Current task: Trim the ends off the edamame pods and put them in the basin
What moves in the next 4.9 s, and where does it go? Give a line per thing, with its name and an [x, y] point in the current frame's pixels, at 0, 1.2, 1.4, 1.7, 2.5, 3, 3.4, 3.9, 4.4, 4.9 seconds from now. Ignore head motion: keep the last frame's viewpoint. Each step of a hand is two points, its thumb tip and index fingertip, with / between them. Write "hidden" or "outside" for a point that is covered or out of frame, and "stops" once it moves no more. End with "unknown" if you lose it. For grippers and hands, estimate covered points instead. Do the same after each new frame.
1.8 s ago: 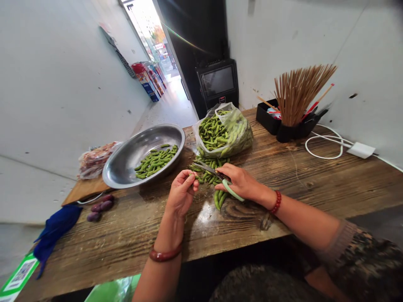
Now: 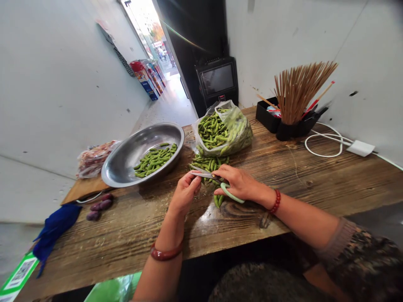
scissors with mint-green handles: [218, 181] [219, 181] [219, 181] [218, 181] [218, 176] [219, 179] [218, 179] [222, 171] stops
left hand: [202, 177]/[204, 176] [203, 178]/[204, 176] [203, 177]/[204, 176] [203, 177]/[204, 176] [194, 176]/[190, 173] [202, 177]/[202, 175] [203, 177]/[203, 176] [196, 173]/[196, 180] [219, 199]/[216, 195] [217, 197]/[218, 195]
right hand: [216, 193]/[212, 176] [216, 194]/[212, 177] [216, 193]/[211, 177] [217, 192]/[213, 178] [216, 190]/[214, 173] [216, 193]/[212, 176] [215, 193]/[212, 176] [218, 182]/[217, 169] stops

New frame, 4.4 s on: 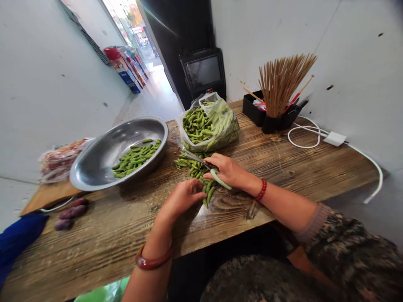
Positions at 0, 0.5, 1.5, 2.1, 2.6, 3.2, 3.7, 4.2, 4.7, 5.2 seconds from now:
scissors with mint-green handles: [208, 167] [207, 167] [204, 176] [204, 177] [205, 176] [203, 177] [203, 175] [204, 173] [214, 157] [218, 148]
left hand: [207, 196]/[204, 192] [205, 194]/[205, 192] [192, 176]/[191, 173] [194, 178]/[195, 177] [188, 174]/[186, 174] [181, 171]/[180, 172] [187, 171]/[185, 175] [183, 169]/[179, 175] [119, 140]/[119, 147] [221, 185]/[223, 176]
right hand: [205, 177]/[204, 165] [205, 178]/[203, 166] [203, 192]/[198, 172] [203, 193]/[198, 175] [203, 189]/[199, 174] [202, 193]/[198, 173] [200, 188]/[198, 174] [202, 185]/[200, 173] [206, 166]/[207, 152] [209, 156]/[210, 145]

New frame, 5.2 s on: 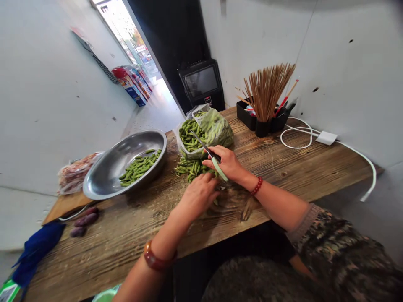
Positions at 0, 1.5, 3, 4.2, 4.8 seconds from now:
scissors with mint-green handles: [211, 155] [205, 169] [212, 179] [212, 175] [212, 175]
handful of green edamame pods: hidden [185, 172] [189, 182] [189, 173] [189, 174]
left hand: [216, 190]/[218, 181] [190, 173]/[195, 173] [203, 179]/[206, 177] [191, 174]/[190, 172] [192, 175]/[192, 173]
right hand: [203, 163]/[204, 152] [202, 183]/[199, 166] [211, 193]/[205, 178] [210, 187]/[206, 172] [210, 187]/[206, 173]

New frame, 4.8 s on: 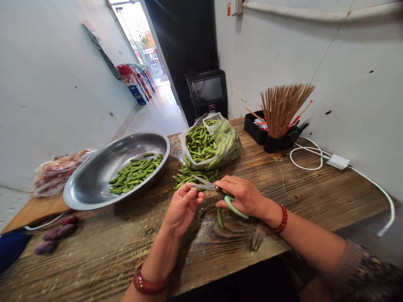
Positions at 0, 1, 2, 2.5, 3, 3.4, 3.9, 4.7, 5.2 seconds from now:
scissors with mint-green handles: [221, 191] [220, 192] [221, 191] [221, 193] [226, 182] [225, 182] [223, 187] [222, 194] [223, 186]
left hand: [199, 190]/[198, 187] [198, 190]/[196, 188] [197, 189]/[194, 187] [198, 190]/[197, 188] [203, 195]/[203, 194] [222, 217]/[220, 217] [205, 192]/[204, 189] [206, 194]/[207, 192] [201, 191]/[196, 188]
right hand: [217, 206]/[214, 189] [217, 208]/[213, 188] [218, 207]/[214, 186] [217, 208]/[214, 189] [220, 193]/[220, 177] [219, 194]/[218, 177] [218, 204]/[215, 184] [218, 210]/[213, 190] [218, 203]/[216, 183]

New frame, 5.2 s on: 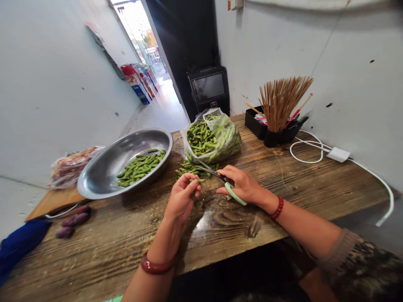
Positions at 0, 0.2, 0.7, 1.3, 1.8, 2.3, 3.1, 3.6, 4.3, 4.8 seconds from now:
scissors with mint-green handles: [222, 178] [220, 180] [220, 185] [223, 177] [222, 179] [221, 179] [219, 186] [220, 186] [219, 185] [220, 180]
handful of green edamame pods: [195, 184] [192, 184] [196, 189] [181, 187] hidden hidden [192, 186] [193, 187] [192, 186] [187, 190]
left hand: [200, 181]/[196, 179] [197, 180]/[194, 178] [201, 182]/[199, 181] [184, 174]/[182, 181] [197, 189]/[200, 185] [194, 191]/[199, 189] [204, 184]/[204, 181] [206, 185]/[206, 183] [205, 184]/[205, 183] [194, 179]/[189, 177]
right hand: [217, 193]/[215, 175] [217, 198]/[213, 177] [216, 200]/[212, 182] [218, 191]/[216, 176] [219, 191]/[216, 177] [219, 191]/[216, 176] [217, 201]/[212, 181] [218, 202]/[212, 182] [218, 197]/[213, 183] [217, 197]/[214, 177]

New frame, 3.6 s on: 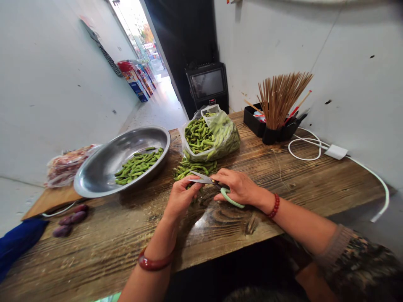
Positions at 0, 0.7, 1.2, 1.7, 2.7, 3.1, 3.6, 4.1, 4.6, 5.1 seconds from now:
handful of green edamame pods: [191, 185] [190, 184] [185, 188] [188, 183] [188, 186] [172, 185] [188, 192] [188, 186] [186, 183] [190, 185]
left hand: [204, 183]/[204, 180] [203, 182]/[203, 181] [191, 177]/[187, 175] [198, 180]/[193, 179] [195, 177]/[191, 179] [176, 173]/[175, 173] [197, 194]/[193, 195] [200, 186]/[196, 185] [196, 181]/[197, 180] [204, 184]/[202, 181]
right hand: [216, 200]/[210, 180] [216, 195]/[211, 181] [215, 195]/[212, 175] [215, 195]/[212, 177] [215, 193]/[212, 180] [217, 189]/[214, 174] [217, 190]/[214, 175] [216, 193]/[212, 176] [216, 195]/[212, 178] [215, 198]/[209, 181]

